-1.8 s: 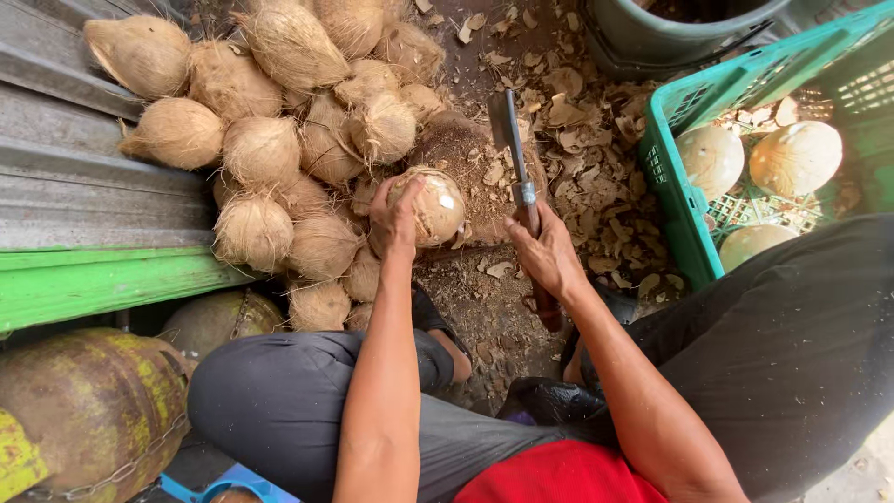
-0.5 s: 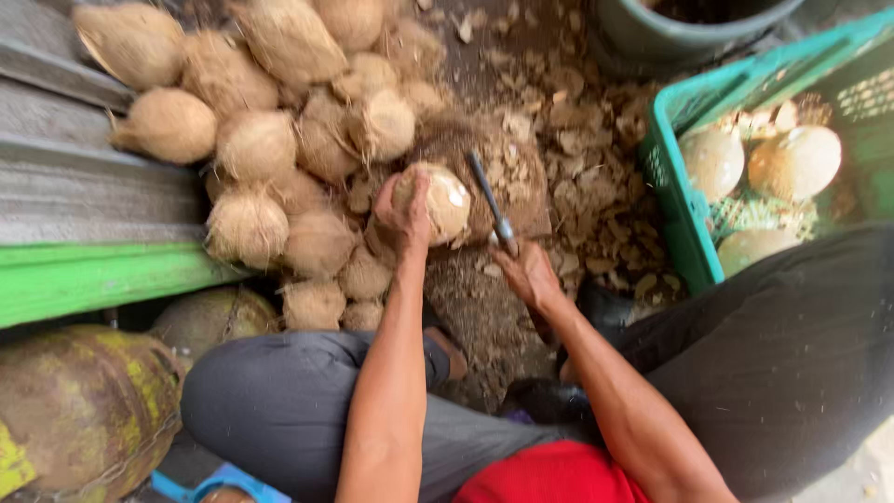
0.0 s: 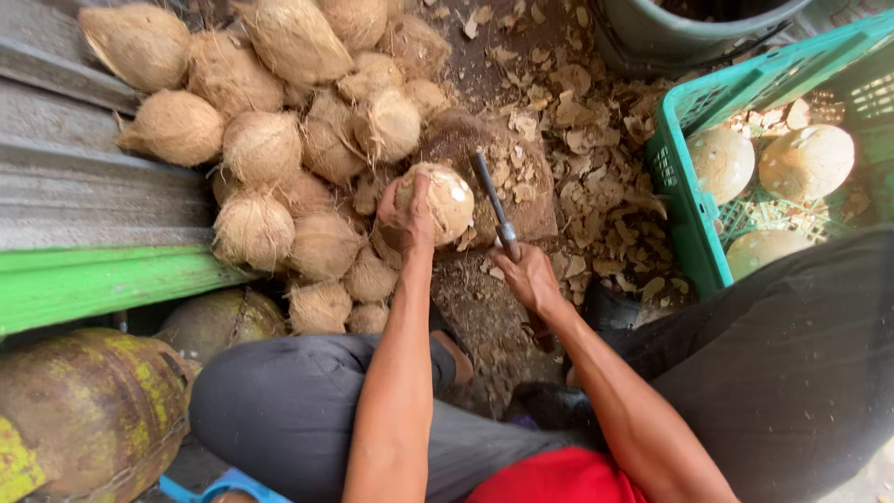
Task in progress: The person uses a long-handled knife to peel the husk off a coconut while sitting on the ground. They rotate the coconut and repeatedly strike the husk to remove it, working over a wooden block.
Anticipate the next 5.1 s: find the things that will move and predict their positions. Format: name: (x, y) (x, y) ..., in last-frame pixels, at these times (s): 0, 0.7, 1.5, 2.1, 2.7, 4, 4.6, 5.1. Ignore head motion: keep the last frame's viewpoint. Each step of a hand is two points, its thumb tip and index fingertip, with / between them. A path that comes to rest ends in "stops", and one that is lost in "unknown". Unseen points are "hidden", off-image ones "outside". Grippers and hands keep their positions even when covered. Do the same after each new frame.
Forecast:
partly peeled coconut: (436, 204) (437, 205) (425, 201) (428, 207) (438, 210) (438, 207) (419, 214) (430, 207)
long wooden-handled knife: (507, 235) (511, 225) (488, 228) (497, 227) (507, 228) (514, 213) (548, 198) (493, 231)
left hand: (416, 169)/(408, 176) (412, 166)/(418, 183) (412, 160)/(395, 174) (418, 166)/(403, 177) (440, 176)/(427, 167) (428, 185)/(413, 169) (428, 206)/(397, 171) (402, 167)/(379, 174)
right hand: (491, 250)/(496, 264) (495, 248)/(507, 260) (474, 247)/(490, 266) (485, 251)/(507, 267) (498, 252)/(512, 268) (496, 238)/(517, 256) (531, 222)/(539, 239) (480, 253)/(499, 268)

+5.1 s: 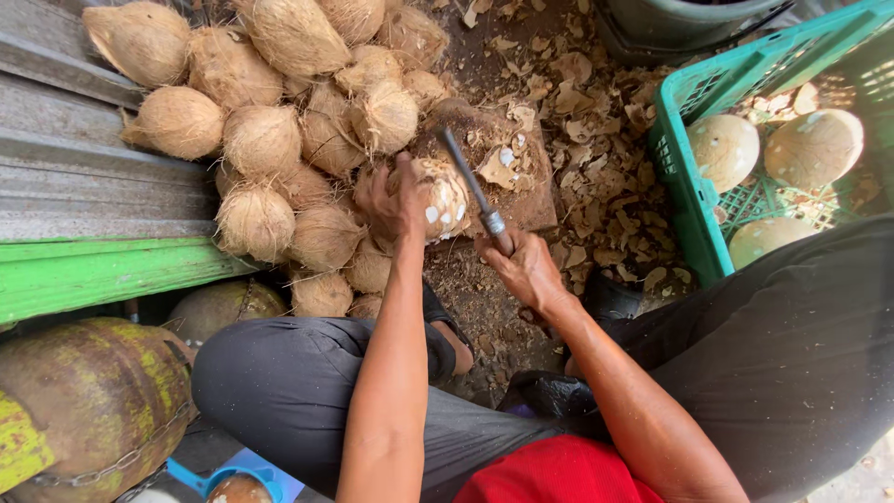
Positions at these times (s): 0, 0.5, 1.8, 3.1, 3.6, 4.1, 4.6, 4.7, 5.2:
long wooden-handled knife: (493, 224) (495, 222) (495, 214) (498, 234) (512, 220) (496, 235) (517, 206) (525, 198) (524, 202)
left hand: (403, 160)/(381, 168) (414, 157)/(415, 170) (416, 154)/(422, 176) (411, 158)/(415, 173) (411, 165)/(407, 174) (413, 169)/(406, 176) (439, 177)/(407, 164) (425, 165)/(404, 164) (414, 154)/(417, 166)
right hand: (480, 245)/(500, 261) (482, 239)/(500, 256) (485, 235)/(492, 250) (487, 255)/(493, 264) (490, 243)/(494, 253) (484, 250)/(495, 263) (500, 233)/(502, 240) (503, 230)/(510, 242) (488, 229)/(501, 251)

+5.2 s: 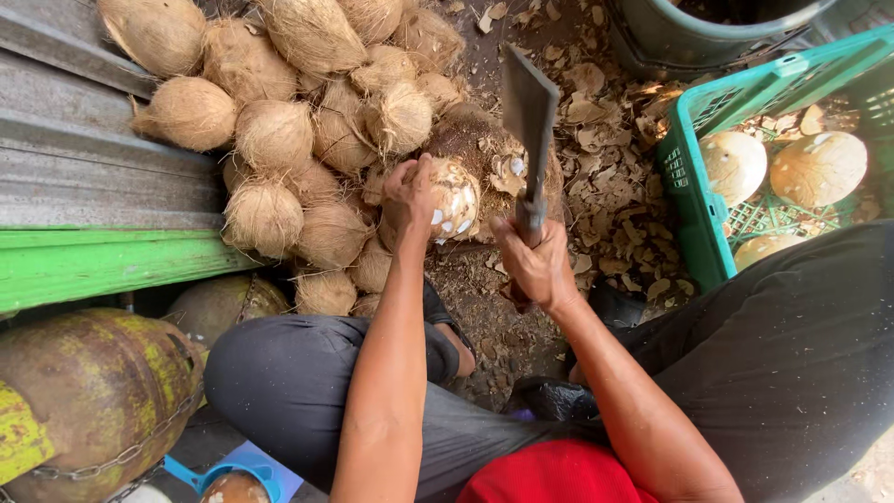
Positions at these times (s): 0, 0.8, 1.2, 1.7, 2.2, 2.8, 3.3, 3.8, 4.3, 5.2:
long wooden-handled knife: (532, 210) (518, 227) (518, 219) (505, 229) (505, 217) (525, 216) (524, 213) (506, 223) (502, 236) (515, 222)
left hand: (423, 156)/(423, 168) (422, 160)/(421, 173) (421, 160)/(418, 172) (420, 158)/(416, 164) (396, 168)/(404, 175) (417, 178)/(411, 182) (415, 175)/(409, 173) (414, 174)/(407, 174) (410, 177)/(409, 174) (435, 163)/(416, 171)
right hand: (496, 235)/(507, 257) (487, 242)/(502, 262) (491, 240)/(505, 262) (485, 244)/(496, 261) (493, 240)/(506, 242) (503, 243)/(508, 251) (500, 239)/(515, 254) (489, 252)/(510, 267) (493, 262)/(505, 270) (506, 243)/(513, 255)

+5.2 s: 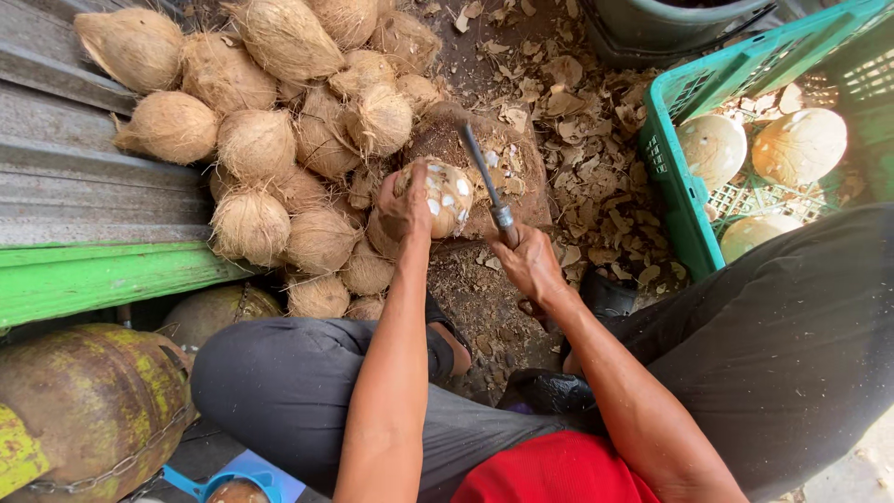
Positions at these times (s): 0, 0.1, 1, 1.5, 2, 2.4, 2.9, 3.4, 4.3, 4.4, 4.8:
left hand: (421, 163)/(403, 173) (420, 159)/(404, 170) (426, 154)/(410, 161) (427, 161)/(409, 168) (428, 160)/(413, 162) (421, 161)/(416, 169) (428, 159)/(401, 156) (423, 170)/(398, 173) (451, 182)/(394, 155) (445, 176)/(390, 149) (411, 188)/(382, 184)
right hand: (495, 239)/(503, 250) (497, 241)/(504, 256) (505, 241)/(510, 254) (502, 240)/(515, 256) (502, 242)/(510, 253) (487, 252)/(491, 261) (488, 256)/(508, 267) (479, 237)/(484, 248) (483, 253)/(496, 267) (486, 241)/(503, 252) (473, 251)/(491, 263)

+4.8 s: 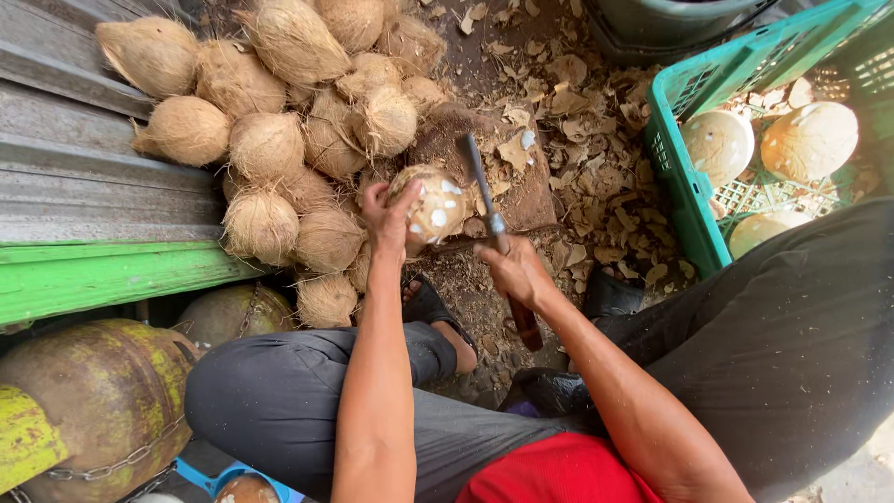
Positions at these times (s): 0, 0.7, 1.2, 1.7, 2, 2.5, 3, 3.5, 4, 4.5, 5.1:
partly peeled coconut: (427, 205) (432, 199) (446, 193) (448, 196) (452, 194) (445, 198) (448, 198) (438, 202) (438, 194) (436, 201) (450, 193)
long wooden-handled knife: (497, 226) (514, 205) (514, 208) (504, 214) (513, 211) (501, 217) (504, 225) (517, 213) (514, 200) (495, 214) (512, 218)
left hand: (417, 189)/(390, 185) (413, 161)/(390, 178) (422, 163)/(432, 169) (432, 163)/(441, 175) (426, 165)/(438, 179) (426, 166)/(436, 174) (430, 161)/(442, 174) (403, 174)/(417, 174) (415, 156)/(418, 163) (414, 162)/(424, 165) (422, 157)/(437, 174)
right hand: (479, 250)/(497, 263) (502, 231)/(516, 237) (496, 225)/(515, 243) (490, 232)/(508, 254) (492, 224)/(509, 248) (487, 235)/(502, 252) (496, 241)/(505, 251) (503, 235)/(519, 244) (494, 226)/(503, 245) (491, 246)/(510, 260) (499, 231)/(510, 247)

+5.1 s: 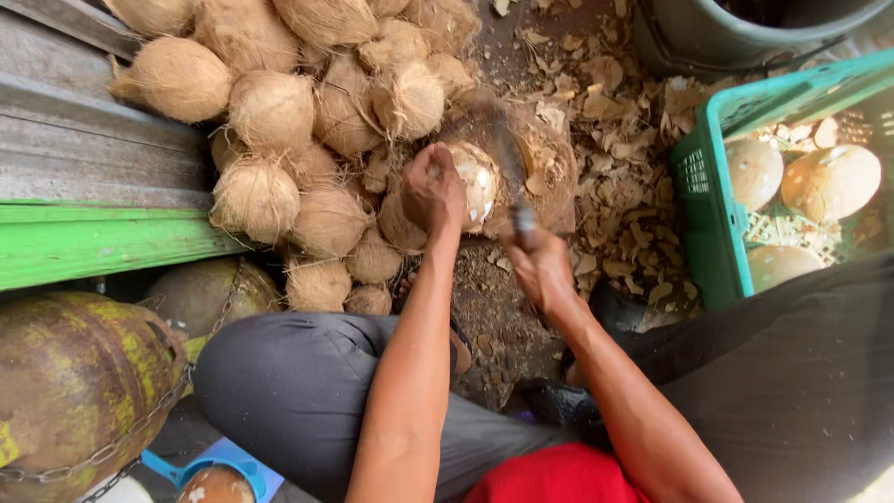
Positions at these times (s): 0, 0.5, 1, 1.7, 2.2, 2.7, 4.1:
long wooden-handled knife: (524, 219) (513, 222) (509, 217) (514, 213) (516, 208) (507, 227) (508, 213)
left hand: (435, 142)/(448, 162) (428, 152)/(438, 158) (436, 150)/(442, 159) (429, 143)/(434, 146) (428, 152)/(437, 163) (445, 145)/(420, 152) (435, 146)/(429, 154)
right hand: (509, 231)/(517, 249) (503, 242)/(501, 248) (490, 235)/(510, 262) (505, 241)/(513, 253) (500, 238)/(517, 258) (493, 242)/(505, 253) (490, 231)/(507, 253)

